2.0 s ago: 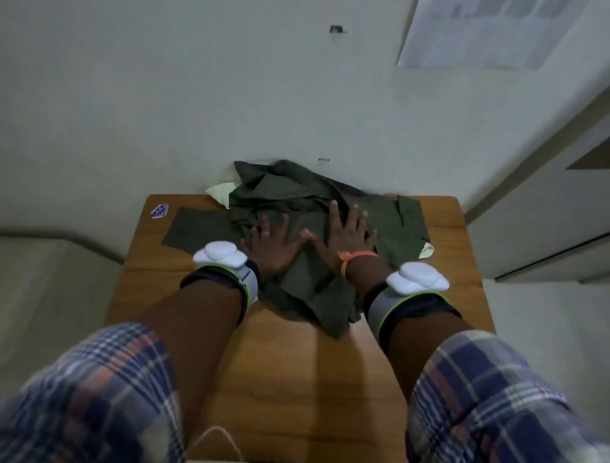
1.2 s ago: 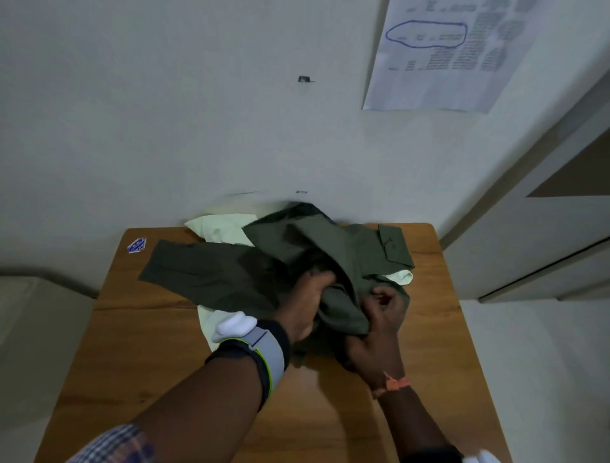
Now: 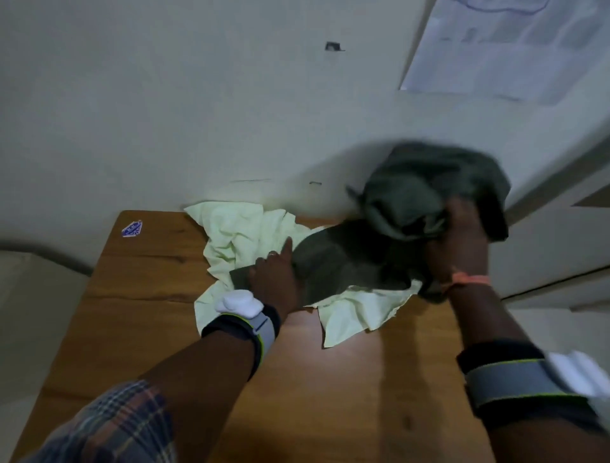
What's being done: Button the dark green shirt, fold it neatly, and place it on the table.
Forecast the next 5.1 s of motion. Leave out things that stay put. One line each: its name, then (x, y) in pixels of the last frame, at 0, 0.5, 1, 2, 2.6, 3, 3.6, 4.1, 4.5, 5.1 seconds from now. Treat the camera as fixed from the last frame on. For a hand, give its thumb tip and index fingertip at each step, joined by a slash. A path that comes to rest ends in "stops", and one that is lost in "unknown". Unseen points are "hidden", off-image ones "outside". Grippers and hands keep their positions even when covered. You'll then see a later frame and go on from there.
dark green shirt: (419, 210) (430, 237) (411, 244) (373, 257) outside (370, 365) outside outside outside outside
pale green shirt: (267, 243) (267, 243) (259, 265) (156, 243) (123, 335) stops
left hand: (299, 271)/(287, 241) (404, 240)/(407, 236) (295, 276)/(281, 255) (205, 274)/(191, 236) (417, 132)/(367, 166) (134, 112)/(110, 150) (342, 360)/(344, 349) (312, 390)/(315, 392) (330, 422)/(324, 419) (317, 413)/(319, 417)
right hand: (442, 234)/(445, 208) (383, 267)/(431, 236) (398, 277)/(399, 247) (381, 296)/(385, 287) unknown

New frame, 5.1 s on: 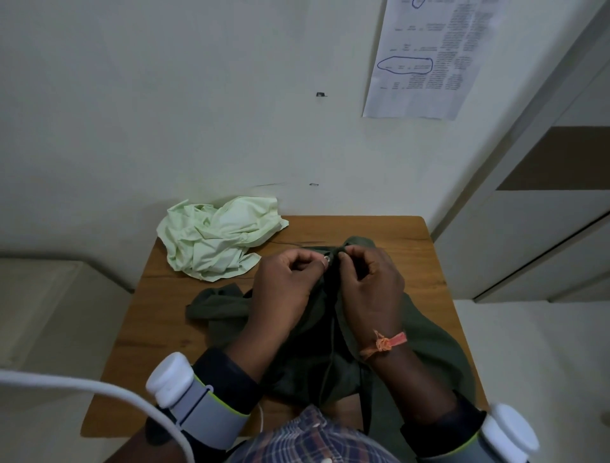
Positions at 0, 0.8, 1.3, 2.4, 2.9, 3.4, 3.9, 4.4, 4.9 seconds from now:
left hand: (322, 257)/(323, 259) (340, 263)/(334, 267) (319, 259)/(323, 260) (324, 262)/(329, 264) (318, 268)/(323, 276) (325, 252)/(332, 258) (291, 247)/(294, 241) (315, 265)/(318, 265) (319, 274)/(319, 270)
right hand: (345, 255)/(344, 250) (331, 272)/(332, 269) (323, 273)/(328, 265) (329, 268)/(330, 278) (328, 268)/(330, 276) (319, 282)/(336, 267) (352, 262)/(357, 270) (325, 285)/(324, 276) (328, 276)/(335, 266)

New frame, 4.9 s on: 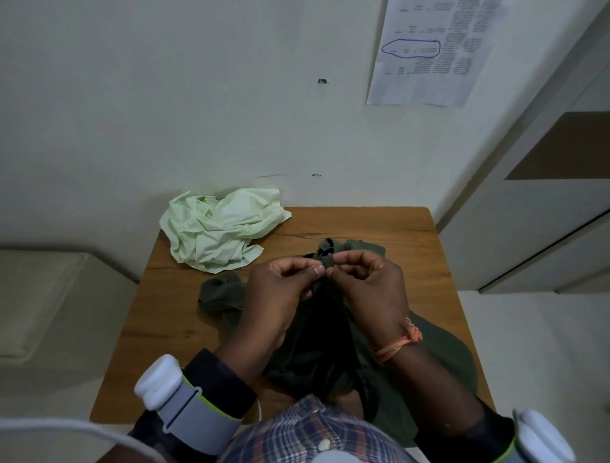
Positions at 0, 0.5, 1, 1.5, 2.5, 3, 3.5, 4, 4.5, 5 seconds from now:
left hand: (320, 267)/(320, 263) (322, 264)/(327, 264) (314, 250)/(324, 258) (346, 286)/(331, 262) (327, 287)/(331, 293) (316, 285)/(313, 278) (321, 284)/(316, 278) (325, 280)/(313, 276) stops
right hand: (329, 269)/(336, 259) (329, 272)/(329, 262) (335, 261)/(340, 250) (359, 255)/(358, 244) (339, 293)/(341, 298) (322, 292)/(331, 305) (336, 279)/(335, 289) (334, 285)/(335, 290) (329, 285)/(327, 283) (329, 290)/(329, 294)

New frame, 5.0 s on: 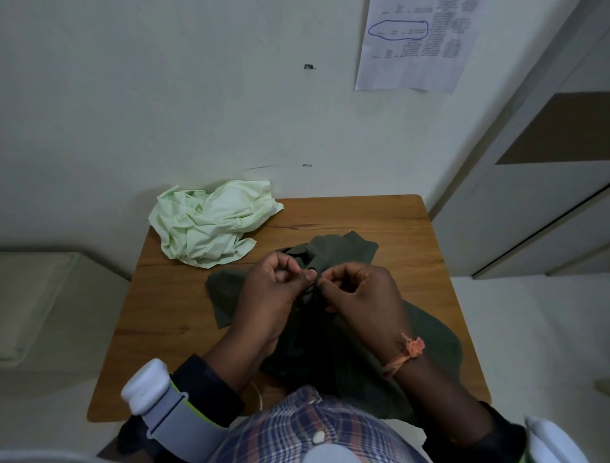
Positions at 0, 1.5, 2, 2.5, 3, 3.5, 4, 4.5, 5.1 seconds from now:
dark green shirt: (326, 327) (330, 325) (349, 272) (330, 243) (324, 283) (322, 286) (322, 266) stops
left hand: (313, 274)/(300, 271) (333, 278)/(335, 252) (285, 192)/(280, 185) (282, 200)/(293, 190) (313, 356)/(297, 377) (303, 365)/(298, 358) (321, 303)/(317, 297) (322, 296)/(318, 290) (327, 290)/(327, 288)
right hand: (320, 281)/(320, 285) (343, 265)/(339, 268) (402, 176)/(393, 159) (367, 189)/(377, 192) (367, 361)/(360, 358) (354, 369)/(364, 375) (332, 298)/(331, 302) (336, 294)/(330, 291) (340, 291)/(338, 279)

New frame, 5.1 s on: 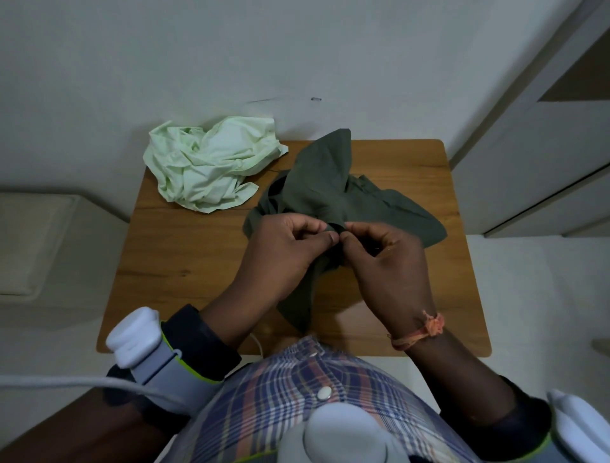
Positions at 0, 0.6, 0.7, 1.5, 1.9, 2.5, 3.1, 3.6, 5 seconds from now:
dark green shirt: (329, 205) (329, 209) (330, 211) (332, 213) (325, 204) (336, 202) (330, 224) (331, 213) (327, 234)
left hand: (332, 233)/(332, 232) (322, 244)/(322, 242) (326, 250)/(330, 251) (317, 237)/(319, 207) (288, 188)/(287, 181) (303, 210)/(310, 209) (256, 237)/(250, 231) (285, 250)/(282, 240) (313, 270)/(316, 273)
right hand: (346, 234)/(345, 222) (335, 249)/(332, 241) (336, 254)/(334, 248) (344, 228)/(345, 226) (301, 232)/(339, 209) (313, 217)/(316, 206) (345, 294)/(362, 302) (351, 246)/(331, 244) (324, 270)/(324, 288)

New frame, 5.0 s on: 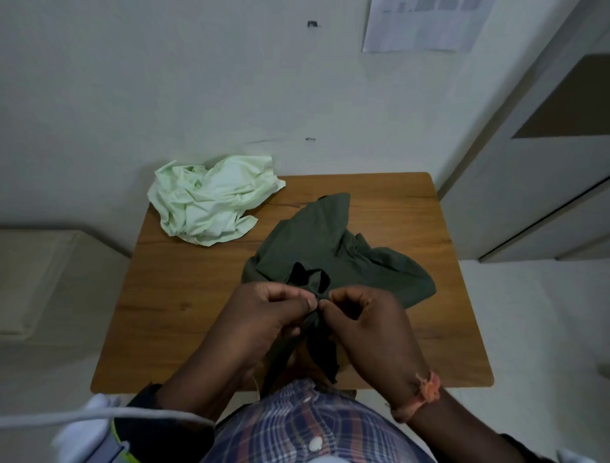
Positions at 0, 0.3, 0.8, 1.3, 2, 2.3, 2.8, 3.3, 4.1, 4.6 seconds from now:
dark green shirt: (324, 265) (327, 258) (330, 258) (330, 259) (332, 260) (333, 257) (331, 258) (331, 259) (321, 276) (324, 273)
left hand: (312, 300)/(315, 303) (316, 295)/(318, 298) (308, 291)/(315, 290) (314, 287)/(321, 291) (321, 283)/(325, 281) (315, 278)/(325, 294) (317, 264)/(326, 269) (314, 275)/(314, 285) (311, 248)/(307, 239) (308, 254)/(311, 244)
right hand: (322, 300)/(322, 318) (325, 295)/(324, 305) (321, 303)/(308, 305) (315, 299)/(319, 297) (330, 291)/(330, 293) (327, 283)/(326, 289) (332, 273)/(330, 274) (326, 275)/(323, 280) (332, 253)/(328, 224) (323, 241)/(331, 230)

